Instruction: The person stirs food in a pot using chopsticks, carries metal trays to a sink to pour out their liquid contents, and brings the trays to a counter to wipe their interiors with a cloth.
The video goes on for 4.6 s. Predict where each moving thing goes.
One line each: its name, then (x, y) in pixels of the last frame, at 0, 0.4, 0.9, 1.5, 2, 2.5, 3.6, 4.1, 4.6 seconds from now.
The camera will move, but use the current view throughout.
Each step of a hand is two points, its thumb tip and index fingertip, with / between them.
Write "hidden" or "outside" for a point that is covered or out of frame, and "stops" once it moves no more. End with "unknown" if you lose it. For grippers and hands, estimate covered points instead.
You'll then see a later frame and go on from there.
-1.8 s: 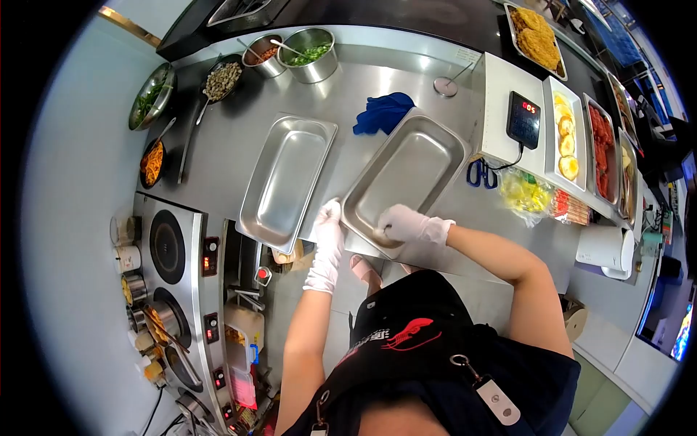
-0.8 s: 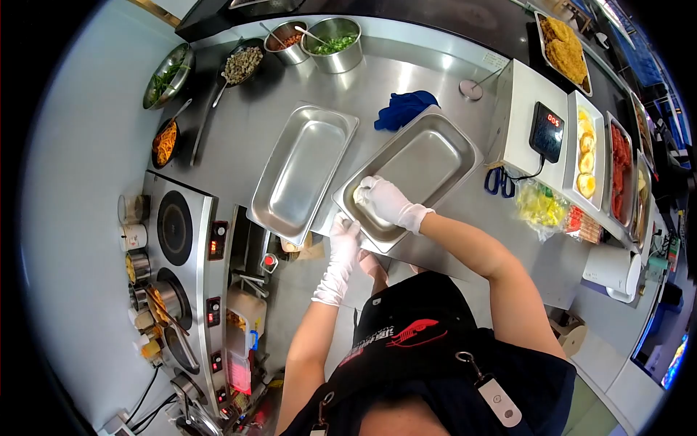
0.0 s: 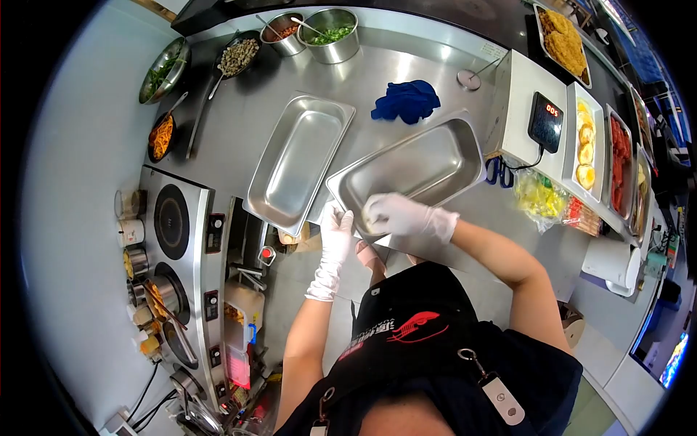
rectangular stainless steel tray: (407, 177) (401, 184) (402, 187) (405, 183) (410, 187) stops
small crumpled off-white wiping cloth: (370, 218) (436, 183) (442, 169) (367, 224) (402, 187) (436, 146) (423, 169) (414, 160) (369, 218)
left hand: (350, 213)/(347, 205) (346, 218)/(342, 208) (346, 220)/(344, 218) (350, 225)/(348, 220) (355, 225)/(353, 221) (359, 227)/(356, 223) (357, 224)/(354, 221) (362, 224)/(359, 220) (356, 221)/(353, 218)
right hand: (377, 225)/(378, 222) (439, 191)/(437, 189) (448, 174)/(443, 175) (370, 226)/(371, 227) (404, 193)/(404, 192) (433, 151)/(433, 152) (432, 176)/(428, 171) (413, 162)/(413, 165) (373, 225)/(372, 226)

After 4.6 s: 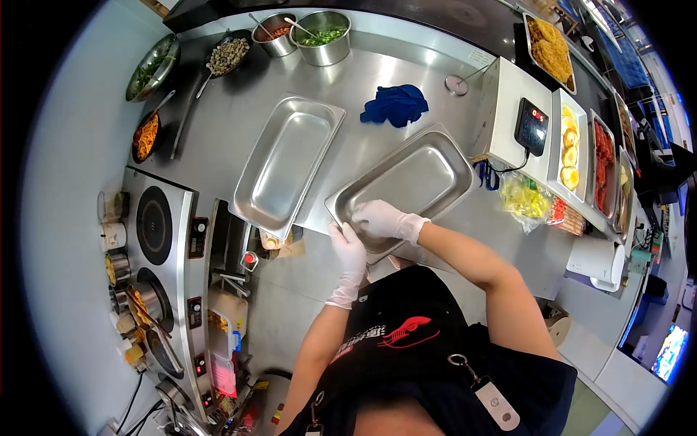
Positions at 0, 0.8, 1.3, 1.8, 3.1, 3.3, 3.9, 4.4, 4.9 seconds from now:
rectangular stainless steel tray: (402, 192) (378, 196) (384, 200) (392, 201) (383, 186) (387, 183) (389, 196) stops
small crumpled off-white wiping cloth: (358, 220) (409, 196) (428, 161) (418, 199) (430, 205) (388, 235) (430, 168) (419, 142) (403, 166)
left hand: (345, 223)/(342, 220) (318, 213)/(316, 211) (326, 216)/(320, 216) (335, 223)/(327, 219) (325, 210)/(323, 213) (332, 211)/(330, 215) (341, 225)/(340, 230) (344, 228)/(342, 230) (338, 227)/(336, 231)
right hand: (362, 228)/(361, 228) (416, 200)/(414, 198) (434, 177)/(433, 170) (423, 204)/(417, 204) (435, 213)/(428, 203) (396, 241)/(389, 232) (430, 174)/(430, 166) (419, 152)/(420, 145) (409, 180)/(401, 171)

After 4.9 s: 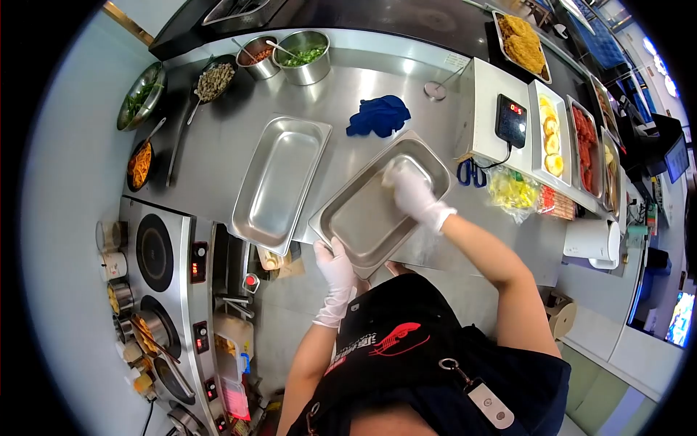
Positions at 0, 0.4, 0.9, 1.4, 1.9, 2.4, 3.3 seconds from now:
rectangular stainless steel tray: (380, 203) (382, 201) (383, 199) (397, 197) (382, 195) (383, 192) (387, 189)
small crumpled off-white wiping cloth: (391, 173) (377, 212) (421, 169) (360, 237) (378, 183) (364, 176) (360, 241)
right hand: (399, 186)/(390, 178) (387, 215)/(379, 211) (424, 176)/(423, 173) (363, 244)/(365, 245) (380, 192)/(378, 189) (364, 174)/(366, 172) (370, 246)/(366, 246)

